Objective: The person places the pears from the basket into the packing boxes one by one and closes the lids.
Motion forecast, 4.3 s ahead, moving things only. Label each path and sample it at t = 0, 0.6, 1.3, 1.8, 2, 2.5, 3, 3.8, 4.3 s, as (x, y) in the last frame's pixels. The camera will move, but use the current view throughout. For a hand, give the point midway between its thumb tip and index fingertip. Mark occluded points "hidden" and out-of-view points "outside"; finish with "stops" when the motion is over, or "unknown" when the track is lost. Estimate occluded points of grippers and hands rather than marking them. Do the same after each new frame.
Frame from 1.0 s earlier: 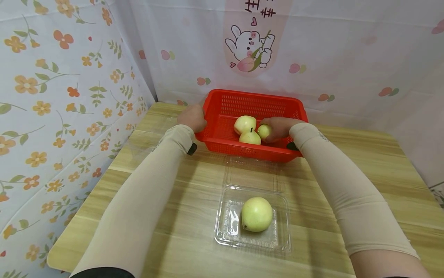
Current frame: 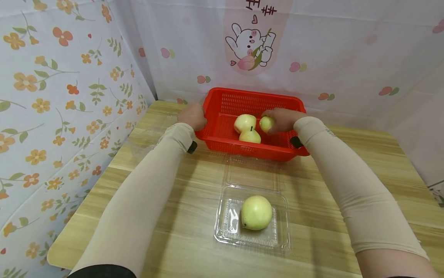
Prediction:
pale yellow pear: (267, 124) (271, 123) (273, 123) (272, 123) (270, 122) (270, 124) (273, 128) (271, 137) (271, 142)
right hand: (268, 127) (271, 126) (273, 125) (271, 125) (269, 125) (269, 127) (271, 131) (271, 140) (270, 146)

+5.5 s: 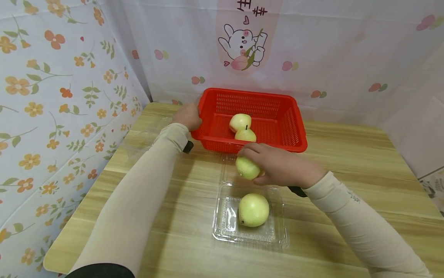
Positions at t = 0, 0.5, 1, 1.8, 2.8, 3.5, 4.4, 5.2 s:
pale yellow pear: (248, 166) (241, 180) (235, 192) (230, 204) (232, 211) stops
pale yellow pear: (253, 209) (253, 209) (253, 209) (260, 218) (265, 218) stops
left hand: (200, 120) (200, 120) (200, 120) (200, 120) (200, 120) (200, 120) (218, 145) (225, 175)
right hand: (248, 171) (241, 184) (235, 196) (232, 209) (236, 207) (258, 176) (287, 170) (284, 181)

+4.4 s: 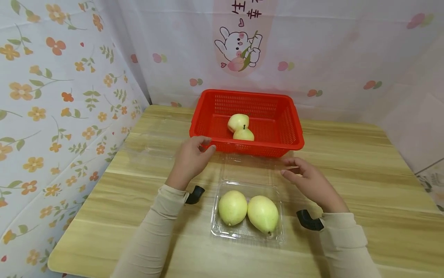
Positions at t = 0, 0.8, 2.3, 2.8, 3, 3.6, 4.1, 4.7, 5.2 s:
pale yellow pear: (232, 208) (232, 208) (232, 208) (233, 210) (232, 211) (233, 214) (233, 215) (233, 218) (233, 219)
pale yellow pear: (263, 214) (263, 214) (263, 214) (264, 215) (264, 217) (265, 220) (265, 221) (265, 224) (265, 226)
left hand: (215, 145) (223, 174) (223, 177) (223, 180) (223, 181) (222, 184) (222, 184) (221, 187) (221, 189)
right hand: (284, 168) (282, 179) (278, 184) (278, 185) (279, 185) (280, 188) (281, 188) (282, 191) (282, 192)

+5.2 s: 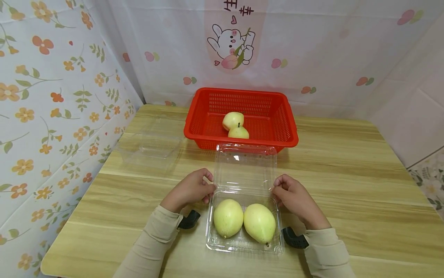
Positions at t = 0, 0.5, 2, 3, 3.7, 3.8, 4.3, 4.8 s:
pale yellow pear: (228, 218) (228, 217) (228, 206) (228, 198) (228, 194) (228, 194) (228, 190) (228, 185)
pale yellow pear: (259, 223) (259, 223) (258, 211) (257, 203) (256, 199) (256, 199) (256, 195) (256, 189)
clear plastic clamshell box: (245, 212) (245, 212) (245, 201) (244, 195) (243, 192) (243, 192) (243, 189) (243, 185)
left hand: (216, 188) (216, 188) (217, 178) (219, 167) (215, 172) (215, 170) (215, 161) (216, 164)
right hand: (276, 190) (277, 190) (280, 180) (279, 173) (282, 168) (281, 168) (280, 169) (278, 171)

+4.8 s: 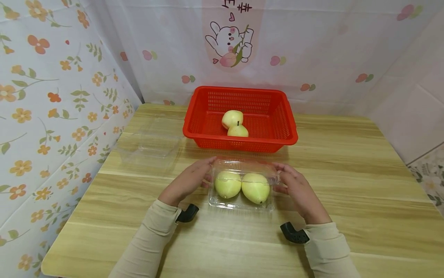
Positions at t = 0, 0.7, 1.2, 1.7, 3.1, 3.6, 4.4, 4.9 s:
pale yellow pear: (228, 184) (229, 175) (228, 173) (229, 170) stops
pale yellow pear: (255, 188) (255, 178) (255, 175) (255, 172) stops
clear plastic clamshell box: (243, 184) (243, 178) (243, 175) (242, 172) stops

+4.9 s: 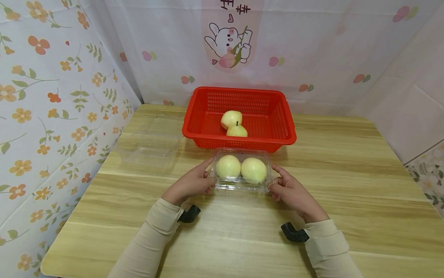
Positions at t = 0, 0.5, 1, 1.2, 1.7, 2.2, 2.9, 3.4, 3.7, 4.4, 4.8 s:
pale yellow pear: (228, 168) (228, 168) (228, 168) (228, 168) (228, 168) (228, 168) (235, 170) (242, 173) (247, 176) (258, 178) (263, 180)
pale yellow pear: (254, 171) (254, 171) (254, 171) (254, 171) (254, 171) (253, 171) (261, 172) (269, 175) (274, 178) (285, 180) (291, 182)
clear plastic clamshell box: (242, 171) (242, 171) (242, 171) (242, 171) (242, 171) (242, 170) (249, 172) (257, 174) (262, 177) (274, 180) (280, 182)
left hand: (215, 170) (213, 170) (213, 170) (214, 171) (214, 168) (214, 168) (221, 171) (229, 174) (233, 176) (244, 178) (250, 180)
right hand: (274, 176) (273, 177) (275, 176) (277, 174) (277, 170) (274, 169) (281, 170) (288, 171) (294, 174) (306, 175) (312, 177)

